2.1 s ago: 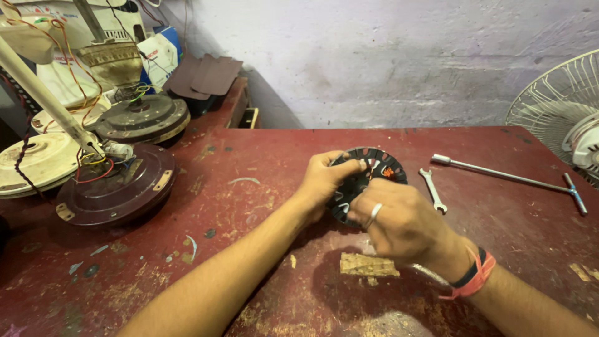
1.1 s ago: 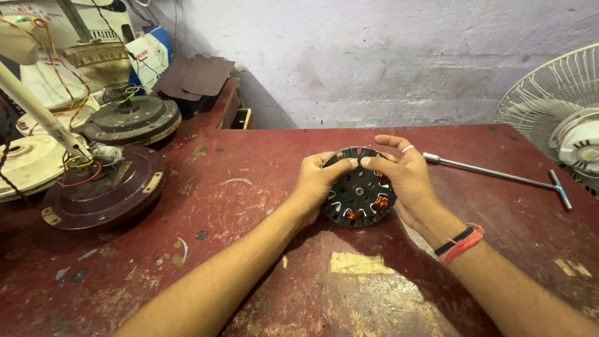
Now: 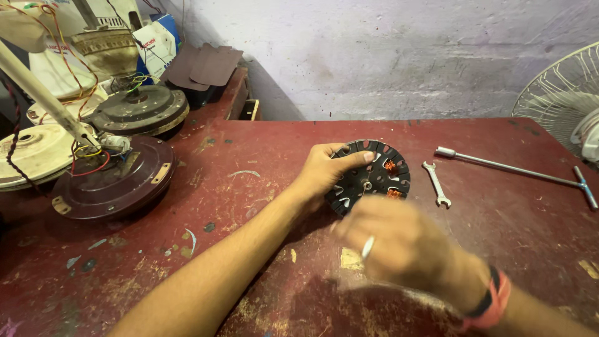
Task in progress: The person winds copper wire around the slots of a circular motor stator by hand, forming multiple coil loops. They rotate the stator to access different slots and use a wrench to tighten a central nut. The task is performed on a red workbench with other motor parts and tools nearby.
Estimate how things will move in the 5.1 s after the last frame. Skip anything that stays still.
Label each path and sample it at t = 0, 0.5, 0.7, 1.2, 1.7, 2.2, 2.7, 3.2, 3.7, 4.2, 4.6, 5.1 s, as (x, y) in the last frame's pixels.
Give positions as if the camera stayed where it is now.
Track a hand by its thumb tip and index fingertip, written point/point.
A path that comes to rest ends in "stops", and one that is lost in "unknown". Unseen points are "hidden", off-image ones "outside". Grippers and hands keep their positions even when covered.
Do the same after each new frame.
thin copper wire strand: hidden (355, 210) (349, 225) (376, 241) (387, 212) (389, 213) (391, 213) (391, 214) (383, 215) (382, 215) (365, 225) (369, 178)
left hand: (370, 156)/(369, 160) (370, 157)/(370, 159) (368, 158)/(365, 134) (360, 166)/(374, 166) (351, 157)/(351, 135) (345, 168)/(377, 140) (362, 155)/(364, 135) (354, 149)/(363, 131) (361, 153)/(363, 148) (362, 157)/(369, 159) (360, 157)/(367, 161) (361, 156)/(369, 156)
right hand: (353, 240)/(338, 233) (327, 327)/(310, 301) (333, 315)/(321, 294) (383, 201)/(376, 203) (399, 155)/(399, 149) (405, 151)/(404, 145) (410, 149)/(411, 146) (405, 149)/(407, 144) (389, 163)/(392, 159) (385, 166)/(388, 163) (362, 200)/(363, 195) (367, 230)/(349, 224)

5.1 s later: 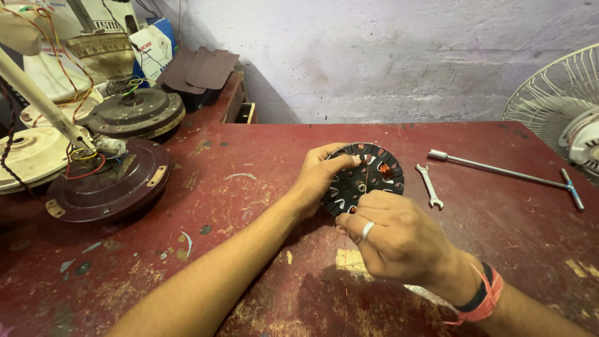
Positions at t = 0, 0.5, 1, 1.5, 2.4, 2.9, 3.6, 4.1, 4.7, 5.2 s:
thin copper wire strand: (363, 180) (363, 177) hidden hidden (367, 173) (352, 201) (350, 208) (352, 216) (347, 222) (365, 189)
right hand: (362, 231)/(344, 225) (348, 240)/(330, 232) (388, 205)/(364, 192) (373, 159)/(384, 137) (361, 216)/(365, 211) (338, 267)/(336, 257) (329, 271)/(332, 255) (331, 275)/(341, 258) outside (356, 284)/(342, 285)

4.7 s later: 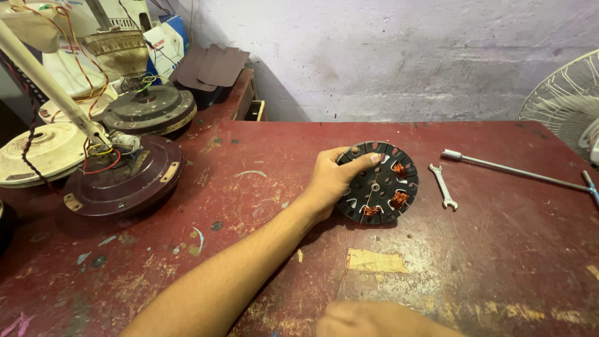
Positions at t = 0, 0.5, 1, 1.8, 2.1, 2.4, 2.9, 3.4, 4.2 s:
thin copper wire strand: (360, 222) (380, 188) (384, 194) (367, 213) (360, 220) (350, 217) (386, 184) (398, 193) (396, 160)
left hand: (375, 157)/(377, 163) (375, 158)/(377, 160) (374, 159)/(377, 162) (375, 157)/(377, 162) (372, 157)/(374, 157) (365, 158)/(371, 132) (370, 160)/(368, 126) (383, 167)/(380, 159) (373, 159)/(376, 136)
right hand: outside (370, 284)/(356, 284) (383, 240)/(364, 234) (364, 309)/(348, 284) outside (353, 315)/(343, 303) (379, 231)/(374, 219) (394, 251)/(389, 239) (396, 172)/(389, 161)

